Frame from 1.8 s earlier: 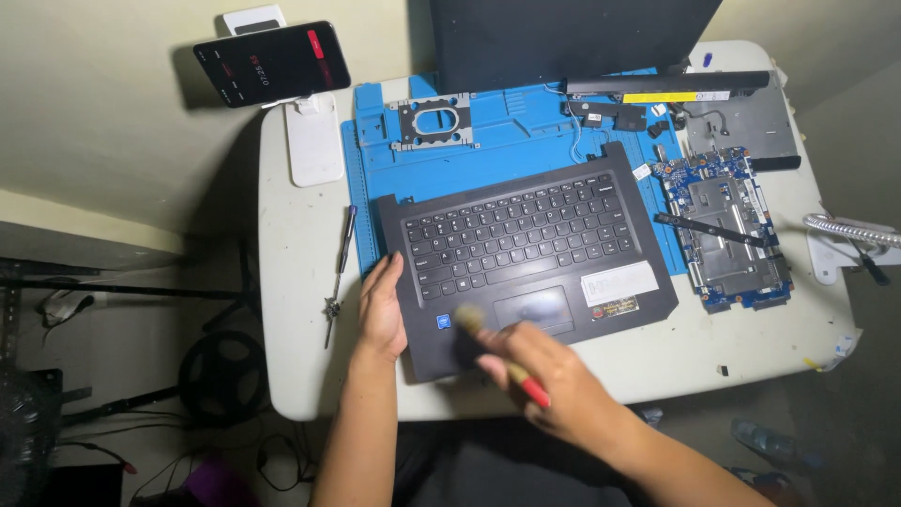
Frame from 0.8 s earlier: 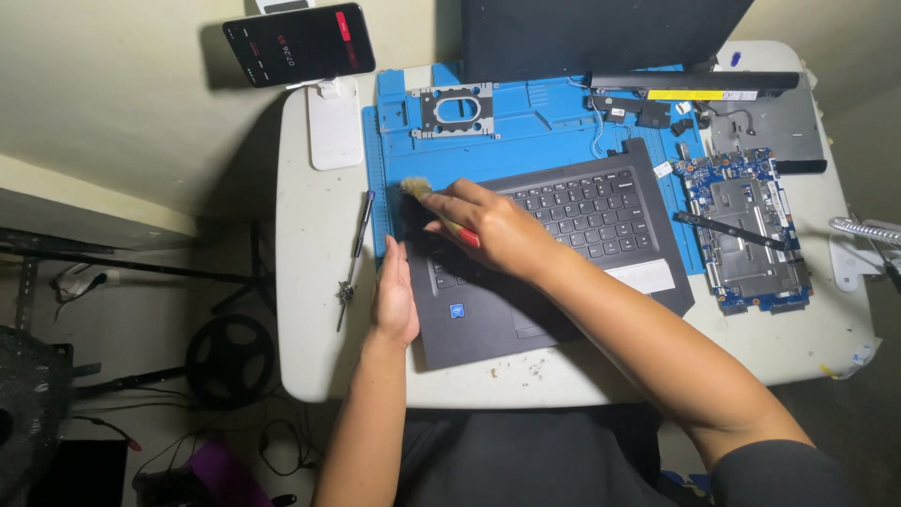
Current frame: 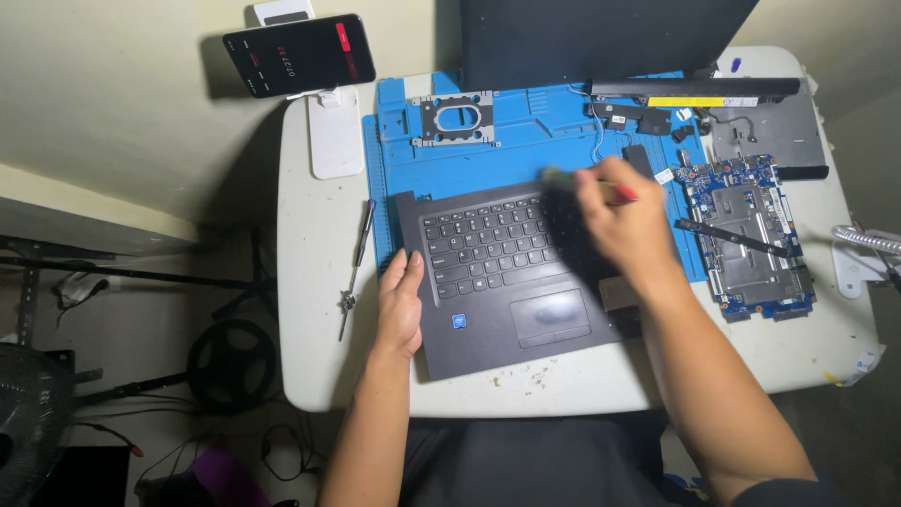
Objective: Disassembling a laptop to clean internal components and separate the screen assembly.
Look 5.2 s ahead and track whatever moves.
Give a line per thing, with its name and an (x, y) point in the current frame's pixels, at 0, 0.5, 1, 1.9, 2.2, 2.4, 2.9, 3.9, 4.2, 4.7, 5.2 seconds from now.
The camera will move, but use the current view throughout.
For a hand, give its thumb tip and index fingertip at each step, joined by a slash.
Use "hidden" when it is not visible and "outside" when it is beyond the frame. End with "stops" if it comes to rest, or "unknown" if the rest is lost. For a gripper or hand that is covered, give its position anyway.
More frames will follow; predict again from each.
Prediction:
paintbrush with red-tipped handle: (591, 186) (471, 260) (584, 205) (542, 261) (523, 319) (688, 265) (649, 261) (606, 366) (554, 328) (473, 310) (557, 204)
right hand: (580, 178)/(582, 190) (466, 254)/(475, 259) (568, 205)/(576, 213) (522, 266)/(526, 270) (516, 314)/(522, 323) (672, 256)/(685, 280) (632, 259)/(635, 274) (603, 355)/(619, 368) (549, 328)/(552, 331) (465, 340)/(473, 318) (549, 213)/(557, 205)

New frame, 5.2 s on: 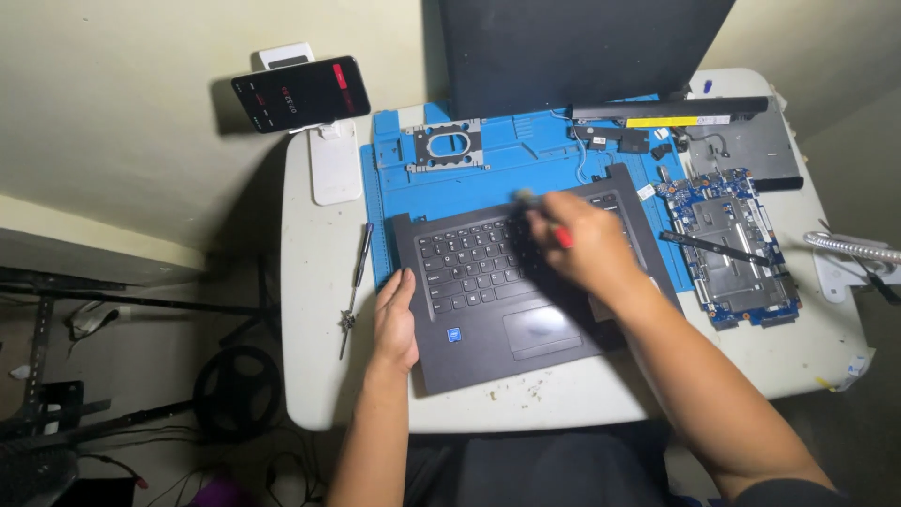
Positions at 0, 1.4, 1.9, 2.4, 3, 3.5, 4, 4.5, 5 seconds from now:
laptop keyboard top case: (528, 279) (498, 277) (663, 212) (537, 303) (540, 303) (527, 309) (528, 300) (535, 294) (537, 296)
paintbrush with red-tipped handle: (543, 220) (655, 333) (767, 390) (643, 408) (707, 395) (695, 363) (713, 256) (679, 159) (662, 168)
left hand: (408, 275)/(404, 272) (401, 214)/(429, 191) (413, 280)/(419, 257) (398, 261)/(379, 243) (411, 233)/(389, 230) (413, 231)/(388, 226) (418, 226)/(384, 218) (442, 239)/(385, 224) (428, 236)/(398, 225)
right hand: (537, 228)/(544, 221) (624, 376)/(605, 344) (694, 332)/(751, 314) (614, 381)/(606, 369) (684, 376)/(685, 355) (678, 384)/(669, 341) (686, 280)/(678, 246) (670, 197)/(668, 145) (743, 56)/(763, 30)

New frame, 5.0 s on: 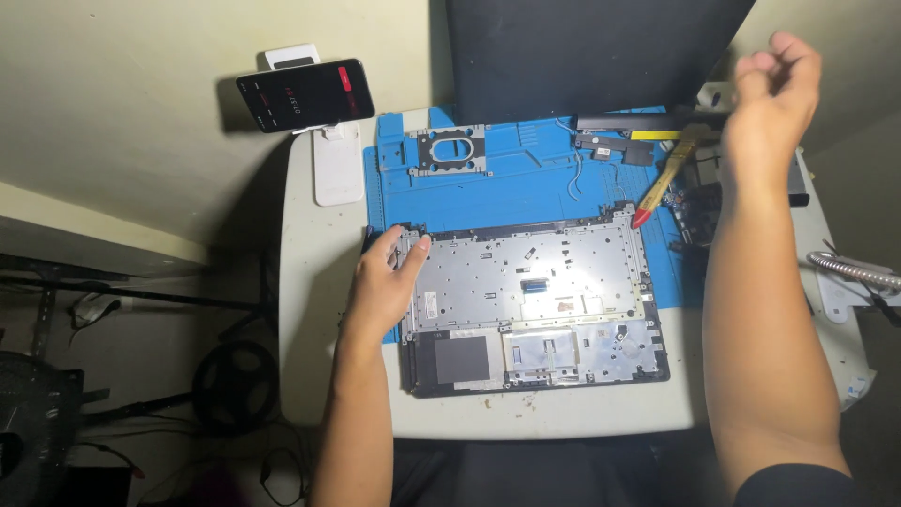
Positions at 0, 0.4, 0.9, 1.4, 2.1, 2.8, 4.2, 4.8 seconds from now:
Lenovo laptop screen assembly: (591, 56) (591, 56) (595, 54) (598, 49) (589, 41) (597, 34) (604, 32) (606, 32)
left hand: (424, 241)/(396, 228) (408, 182)/(394, 194) outside/(437, 13) (450, 0)/(452, 1) outside (433, 8)/(451, 30) (451, 65)/(430, 41) (477, 57)/(437, 31)
right hand: (749, 68)/(770, 42) outside/(777, 12) outside outside outside/(789, 5) outside/(759, 31) outside/(754, 28) outside/(739, 2)

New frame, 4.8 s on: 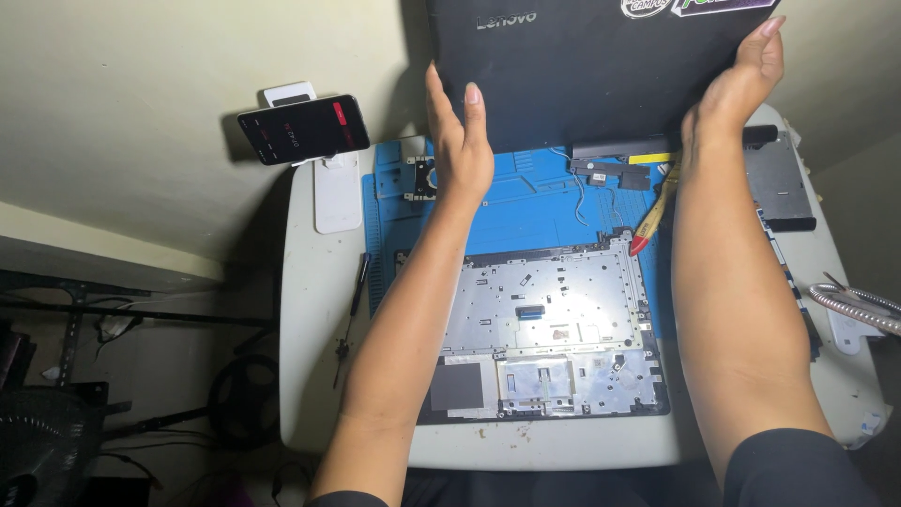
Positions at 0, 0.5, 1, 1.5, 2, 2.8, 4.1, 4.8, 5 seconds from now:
Lenovo laptop screen assembly: (594, 66) (592, 66) (592, 71) (580, 80) (554, 143) (519, 304) (463, 366) (507, 291) (449, 275)
left hand: (467, 92)/(431, 66) (465, 85)/(427, 54) (450, 65)/(435, 36) (422, 98)/(419, 81) (330, 200)/(345, 211) (335, 323)/(366, 338) (356, 314)/(372, 309) (362, 361)/(379, 331) (289, 358)/(303, 326)
right hand: (779, 19)/(737, 26) (782, 8)/outside (784, 13)/(749, 1) (795, 11)/outside (769, 100)/(742, 56) (685, 323)/(677, 261) (564, 391)/(540, 345) (543, 400)/(558, 348) (565, 395)/(554, 372)

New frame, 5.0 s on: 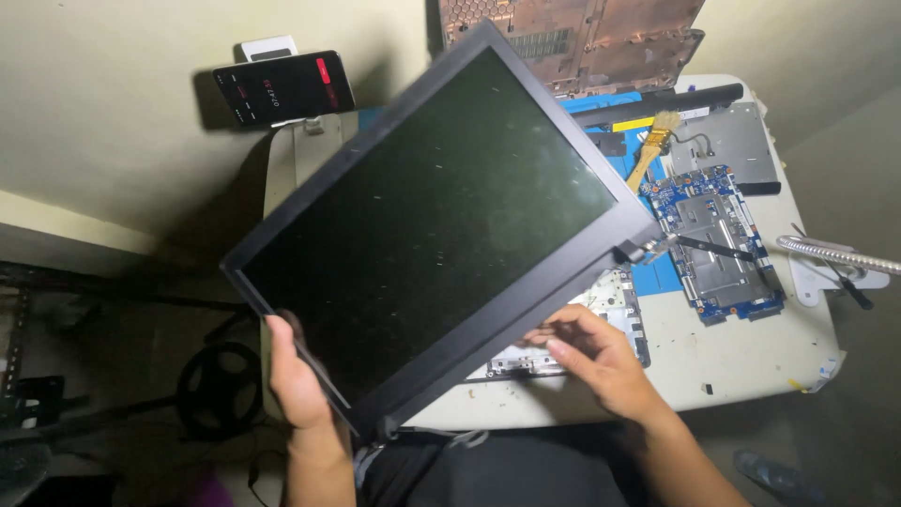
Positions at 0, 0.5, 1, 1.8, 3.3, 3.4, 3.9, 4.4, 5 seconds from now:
laptop keyboard top case: (570, 327) (516, 293) (509, 298) (603, 194) (686, 90) (687, 91) (679, 80) (569, 102) (590, 31)
Lenovo laptop screen assembly: (436, 232) (257, 234) (230, 243) (303, 335) (497, 279) stops
left hand: (272, 320)/(285, 290) (98, 394)/(82, 372) (80, 415)/(72, 411) (129, 441)/(137, 435) (373, 257)/(379, 275) (374, 259)/(370, 289) (368, 237)/(364, 272) (383, 148)/(369, 102) (451, 70)/(418, 35)
right hand: (551, 349)/(540, 328) (607, 319)/(647, 282) (615, 323)/(625, 292) (697, 272)/(726, 225) (794, 148)/(862, 91) (800, 142)/(876, 87) (791, 130)/(842, 70) (710, 134)/(736, 85) (713, 25)/outside

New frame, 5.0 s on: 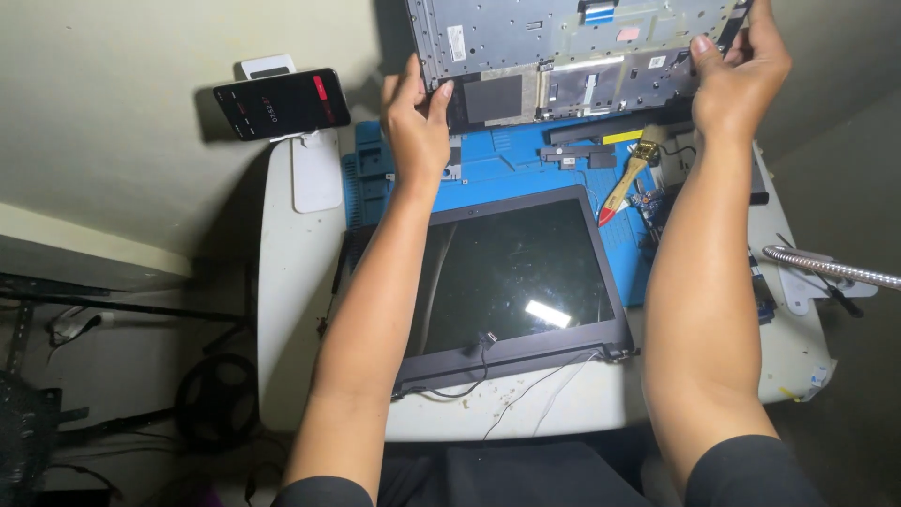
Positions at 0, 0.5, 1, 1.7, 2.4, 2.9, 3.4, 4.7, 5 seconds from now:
laptop keyboard top case: (577, 49) (564, 51) (562, 55) (560, 53) (554, 87) stops
paintbrush with red-tipped handle: (629, 175) (629, 175) (629, 175) (629, 175) (629, 175) (629, 175) (629, 175) (692, 154) (700, 173)
small screwdriver: (336, 282) (336, 282) (336, 282) (336, 282) (331, 256) (296, 297) (316, 302) (348, 277) (367, 272)
left hand: (445, 86)/(412, 54) (448, 101)/(421, 78) (450, 105)/(424, 82) (447, 109)/(424, 92) (342, 270)/(332, 280) (319, 337)/(319, 335) (329, 359)/(354, 353) (361, 338)/(376, 339) (373, 332)/(387, 332)
right hand: (696, 43)/outside (683, 50)/(725, 23) (668, 59)/(702, 28) (669, 55)/(714, 32) (600, 161)/(611, 142) (563, 279)/(571, 254) (625, 288)/(626, 272) (682, 194)/(676, 177) (695, 202)/(699, 178)

